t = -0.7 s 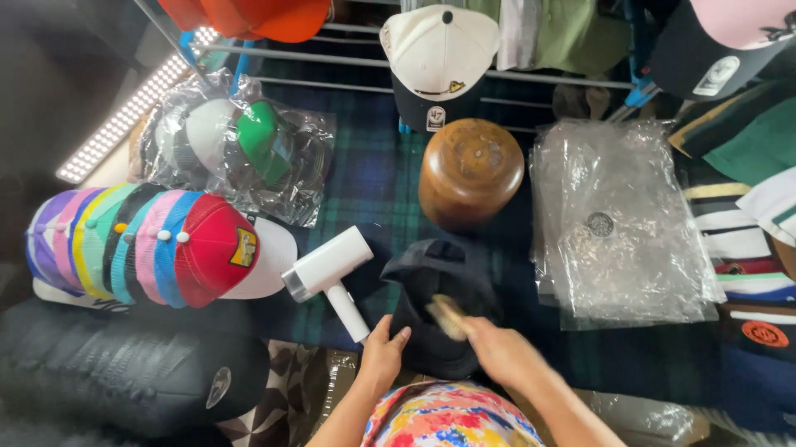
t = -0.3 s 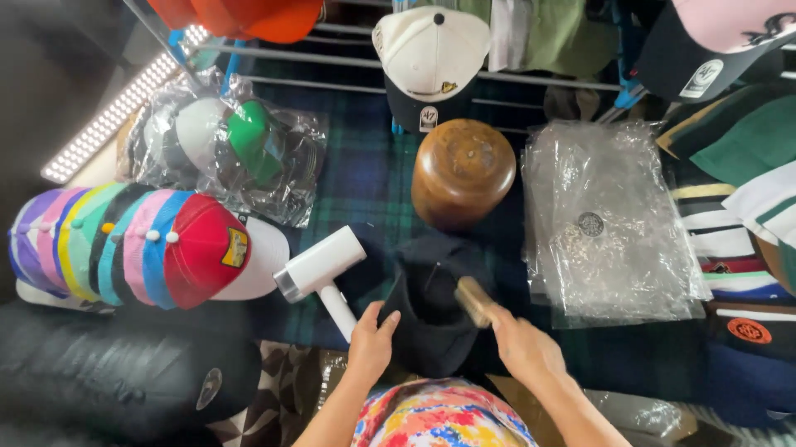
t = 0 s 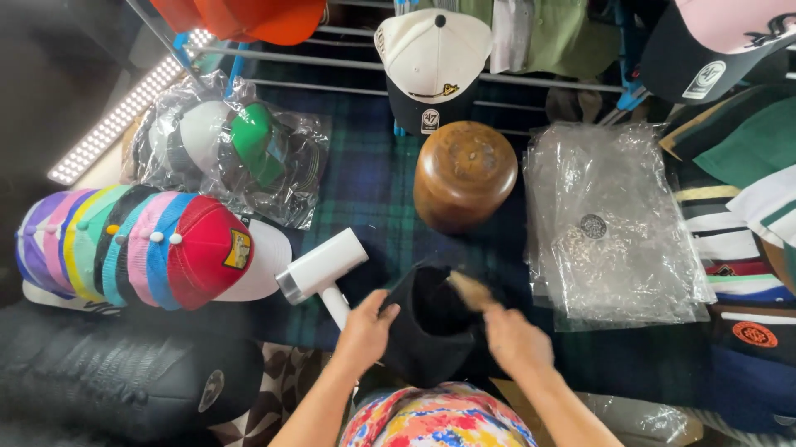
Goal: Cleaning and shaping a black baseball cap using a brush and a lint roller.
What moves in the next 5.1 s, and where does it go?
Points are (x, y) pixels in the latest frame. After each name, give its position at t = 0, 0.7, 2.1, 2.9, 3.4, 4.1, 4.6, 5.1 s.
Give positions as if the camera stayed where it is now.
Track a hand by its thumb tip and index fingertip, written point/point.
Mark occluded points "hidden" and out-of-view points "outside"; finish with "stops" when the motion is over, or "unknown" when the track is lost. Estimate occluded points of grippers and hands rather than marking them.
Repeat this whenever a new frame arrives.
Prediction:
black baseball cap: (435, 313) (430, 307) (431, 291) (427, 295) (441, 302) stops
wooden brush: (474, 294) (490, 286) (459, 315) (441, 323) (439, 274) (454, 312) (441, 318) (474, 280)
left hand: (395, 306)/(397, 299) (389, 334)/(387, 324) (389, 321)/(381, 312) (384, 321)/(373, 307) (424, 352)/(426, 346) (419, 345)/(415, 331) (418, 343)/(417, 327) (404, 335)/(398, 313)
right hand: (490, 317)/(490, 318) (500, 315)/(506, 315) (466, 343)/(475, 354) (453, 351)/(465, 358) (451, 296)/(448, 292) (476, 332)/(460, 307) (459, 336)/(455, 316) (487, 318)/(483, 289)

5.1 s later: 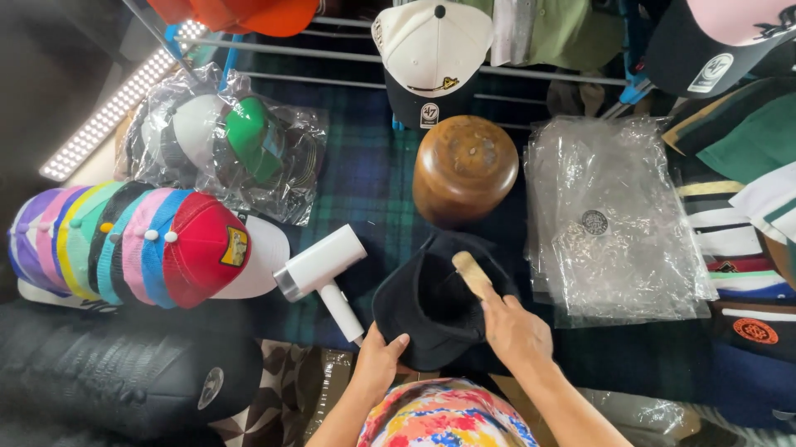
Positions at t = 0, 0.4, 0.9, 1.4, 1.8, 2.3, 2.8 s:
black baseball cap: (442, 299) (438, 291) (434, 293) (424, 289) (419, 291) (430, 295) (427, 288)
wooden brush: (475, 278) (465, 276) (459, 298) (457, 306) (470, 292) (443, 335) (439, 304)
left hand: (404, 334)/(398, 312) (400, 323)/(390, 325) (390, 322)/(381, 315) (373, 290)/(373, 268) (379, 319)/(363, 297) (389, 321)/(382, 299) (386, 318)/(377, 296)
right hand: (488, 316)/(484, 287) (477, 308)/(481, 295) (474, 328)/(476, 330) (464, 334)/(474, 347) (470, 327)/(474, 328) (459, 362)/(467, 360) (453, 348)/(448, 334)

